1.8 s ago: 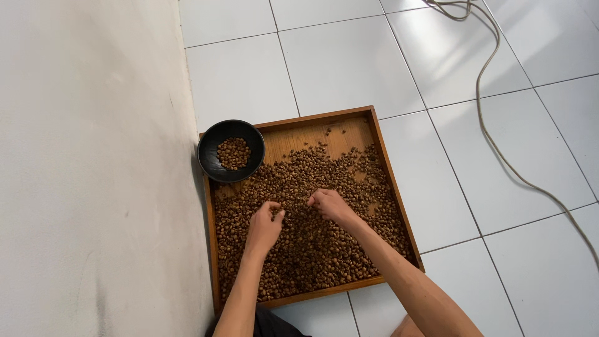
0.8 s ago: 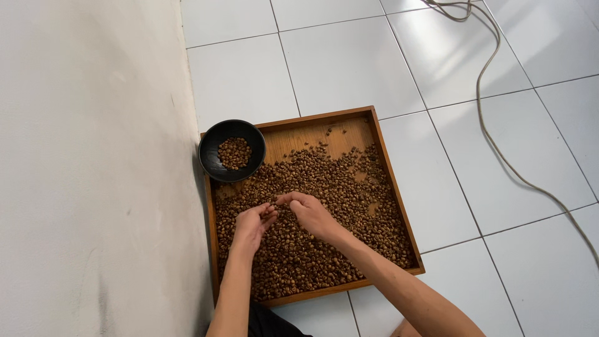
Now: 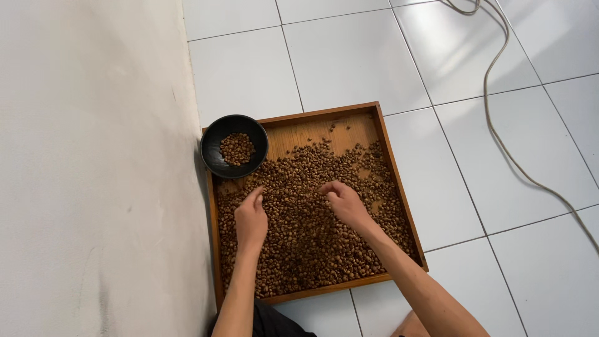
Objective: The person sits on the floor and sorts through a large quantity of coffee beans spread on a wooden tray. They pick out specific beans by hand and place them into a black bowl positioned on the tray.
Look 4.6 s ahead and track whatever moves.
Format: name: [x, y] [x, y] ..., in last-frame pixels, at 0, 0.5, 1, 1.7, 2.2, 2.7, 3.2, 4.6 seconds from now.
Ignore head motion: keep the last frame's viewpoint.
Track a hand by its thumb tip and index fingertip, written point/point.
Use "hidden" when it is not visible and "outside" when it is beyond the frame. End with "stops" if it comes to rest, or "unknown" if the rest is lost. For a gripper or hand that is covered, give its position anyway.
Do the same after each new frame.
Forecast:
left hand: [257, 199]/[262, 186] [348, 232]/[341, 214] [291, 226]/[279, 203] [267, 222]/[277, 214] [258, 218]/[259, 210] [276, 224]/[286, 219] [265, 218]/[267, 211] [254, 213]/[260, 225]
right hand: [333, 196]/[321, 190] [348, 196]/[339, 187] [323, 212]/[328, 189] [313, 217]/[305, 197] [365, 200]/[365, 183] [319, 210]/[308, 204] [315, 219]/[310, 211] [303, 212]/[302, 206]

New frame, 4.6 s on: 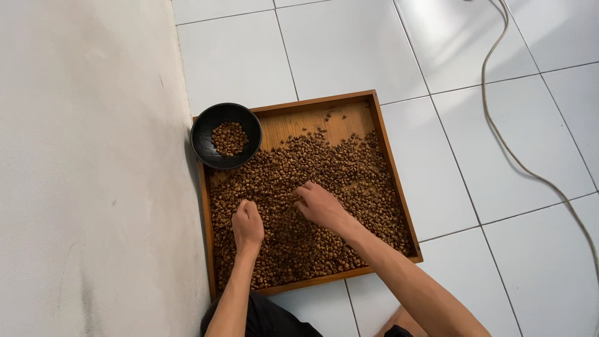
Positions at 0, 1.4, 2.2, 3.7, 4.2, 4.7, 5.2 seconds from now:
left hand: [249, 203]/[255, 216] [272, 206]/[272, 204] [242, 200]/[256, 210] [266, 208]/[269, 202] [229, 175]/[225, 162] [259, 203]/[256, 192] [270, 210]/[271, 210]
right hand: [299, 203]/[298, 196] [320, 196]/[319, 209] [302, 214]/[302, 214] [311, 191]/[294, 191] [316, 189]/[299, 192] [336, 191]/[326, 190] [324, 196]/[317, 193]

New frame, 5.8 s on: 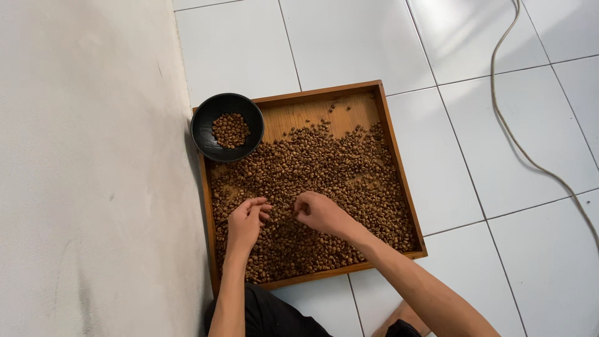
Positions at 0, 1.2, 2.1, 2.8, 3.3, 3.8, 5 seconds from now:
left hand: [256, 205]/[267, 203] [285, 236]/[282, 243] [234, 203]/[246, 208] [277, 218]/[272, 214] [257, 210]/[253, 226] [259, 207]/[264, 203] [240, 183]/[232, 168]
right hand: [301, 212]/[297, 211] [312, 198]/[307, 209] [291, 237]/[292, 234] [310, 197]/[307, 211] [301, 214]/[303, 210] [321, 189]/[310, 195] [325, 196]/[311, 197]

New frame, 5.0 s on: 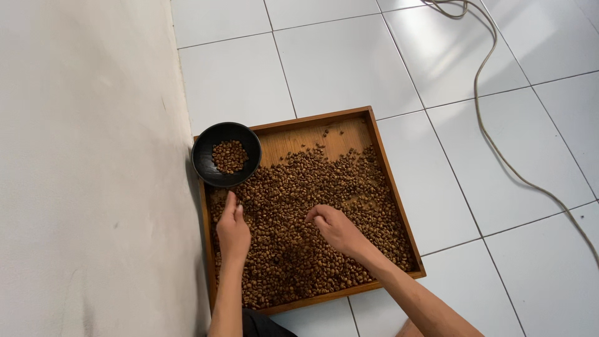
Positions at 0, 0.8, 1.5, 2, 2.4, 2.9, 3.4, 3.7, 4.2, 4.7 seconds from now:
left hand: [238, 208]/[231, 193] [275, 245]/[283, 229] [270, 234]/[266, 223] [251, 236]/[262, 235] [247, 242]/[259, 240] [279, 230]/[278, 229] [290, 220]/[286, 229] [272, 228]/[269, 251] [262, 218]/[272, 236] [287, 240]/[284, 243]
right hand: [321, 218]/[308, 219] [334, 225]/[330, 205] [310, 236]/[297, 235] [319, 206]/[309, 212] [315, 195]/[312, 194] [316, 199]/[318, 208] [314, 212]/[312, 222] [309, 216]/[313, 215] [305, 217]/[311, 223] [310, 204]/[309, 219]

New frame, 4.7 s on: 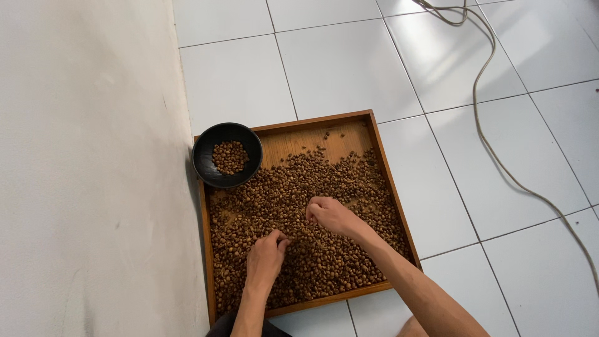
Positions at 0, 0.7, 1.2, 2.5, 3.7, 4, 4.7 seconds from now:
left hand: [287, 242]/[283, 245] [260, 224]/[267, 241] [274, 222]/[282, 228] [280, 224]/[286, 239] [224, 180]/[217, 167] [289, 238]/[285, 216] [267, 236]/[270, 224]
right hand: [311, 206]/[310, 221] [302, 224]/[303, 226] [319, 211]/[310, 220] [318, 217]/[317, 232] [327, 218]/[310, 223] [342, 202]/[338, 197] [320, 211]/[316, 191]

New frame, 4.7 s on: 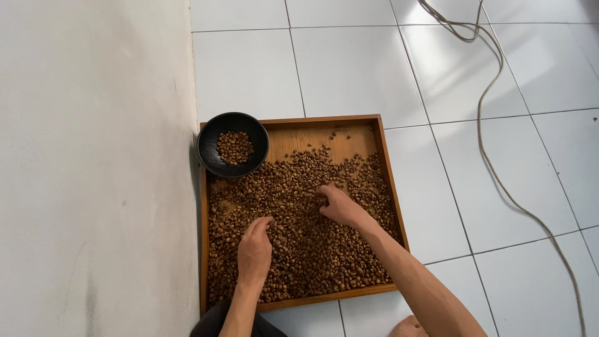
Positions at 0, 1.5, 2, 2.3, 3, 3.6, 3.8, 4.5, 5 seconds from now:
left hand: [267, 229]/[271, 218] [271, 216]/[270, 214] [265, 216]/[267, 226] [242, 213]/[254, 212] [245, 215]/[255, 211] [271, 220]/[270, 219] [262, 212]/[263, 222] [245, 208]/[256, 208] [250, 212]/[253, 211]
right hand: [321, 209]/[318, 190] [304, 200]/[303, 199] [318, 193]/[311, 202] [313, 193]/[307, 195] [296, 206]/[296, 202] [298, 216]/[296, 213] [294, 213]/[296, 214] [291, 199]/[285, 206] [283, 208]/[284, 206]

